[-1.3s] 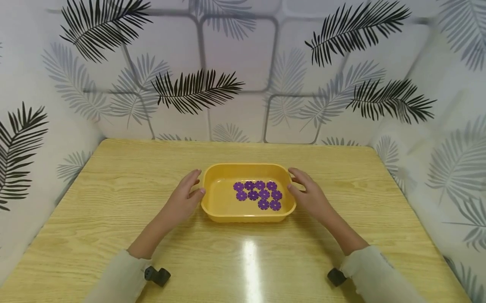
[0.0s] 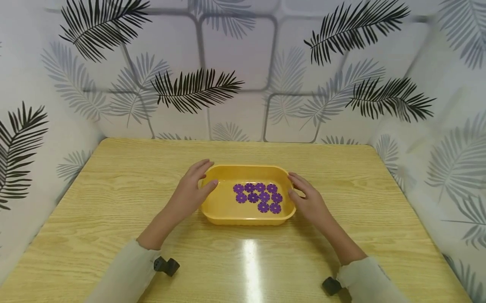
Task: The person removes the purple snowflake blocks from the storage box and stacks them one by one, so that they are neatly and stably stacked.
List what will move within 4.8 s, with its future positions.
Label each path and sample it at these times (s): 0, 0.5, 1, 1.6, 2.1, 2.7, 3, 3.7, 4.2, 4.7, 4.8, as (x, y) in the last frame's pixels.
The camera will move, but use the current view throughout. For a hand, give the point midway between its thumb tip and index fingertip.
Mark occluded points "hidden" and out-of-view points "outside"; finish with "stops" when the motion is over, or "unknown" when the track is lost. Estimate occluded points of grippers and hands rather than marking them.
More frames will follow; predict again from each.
purple snowflake block: (238, 189) (238, 189) (238, 189) (239, 189) (239, 190) (241, 188) (244, 186) (246, 174) (241, 172) (234, 175) (232, 175)
left hand: (220, 171) (240, 178) (242, 181) (242, 183) (242, 186) (245, 183) (246, 180) (249, 172) (245, 170) (238, 173) (236, 173)

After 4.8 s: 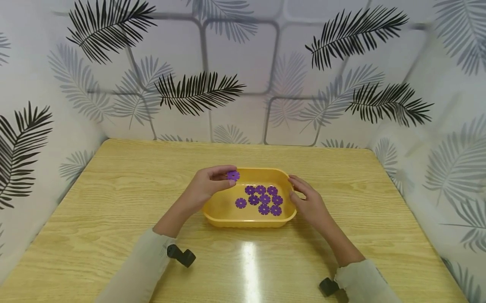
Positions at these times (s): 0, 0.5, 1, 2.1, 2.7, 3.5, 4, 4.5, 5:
purple snowflake block: (233, 176) (221, 178) (205, 184) (175, 202) (175, 204) hidden hidden (176, 205) (176, 205)
left hand: (237, 174) (228, 177) (214, 183) (187, 199) (186, 199) (214, 182) (238, 186) (244, 192) (244, 197)

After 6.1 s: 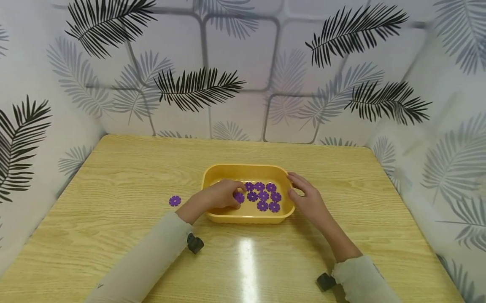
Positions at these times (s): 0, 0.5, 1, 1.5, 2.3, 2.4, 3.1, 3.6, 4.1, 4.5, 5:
purple snowflake block: (239, 197) (238, 197) (241, 190) (229, 182) (190, 185) (186, 186) (174, 198) stops
left hand: (245, 196) (242, 197) (245, 189) (234, 182) (198, 184) (194, 186) (184, 196) stops

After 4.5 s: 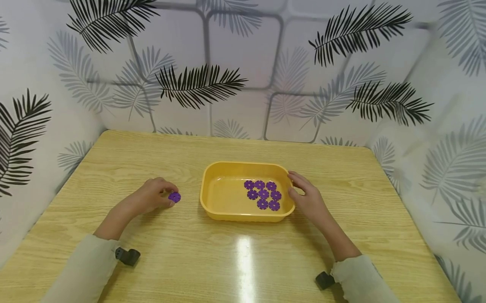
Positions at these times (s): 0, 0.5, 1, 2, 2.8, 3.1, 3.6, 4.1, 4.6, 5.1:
left hand: (183, 194) (183, 192) (200, 173) (245, 176) (253, 187) (255, 191) (255, 192) stops

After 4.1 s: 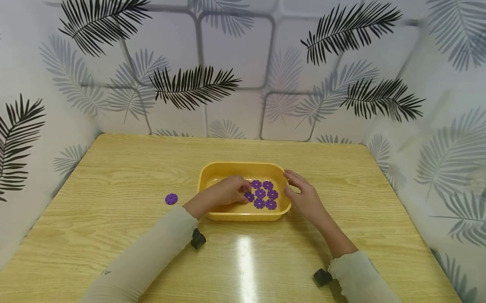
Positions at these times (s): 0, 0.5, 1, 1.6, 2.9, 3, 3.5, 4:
purple snowflake block: (249, 196) (250, 196) (249, 195) (249, 196) (231, 175) (226, 175) (197, 178) (175, 187)
left hand: (251, 194) (252, 193) (252, 195) (252, 196) (236, 177) (230, 177) (205, 179) (184, 186)

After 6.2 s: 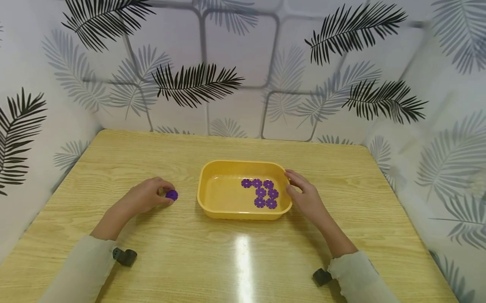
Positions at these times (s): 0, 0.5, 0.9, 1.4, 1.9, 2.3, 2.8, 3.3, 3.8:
left hand: (180, 193) (181, 189) (195, 176) (224, 171) (242, 173) (248, 180) (249, 184) (250, 187) (249, 188)

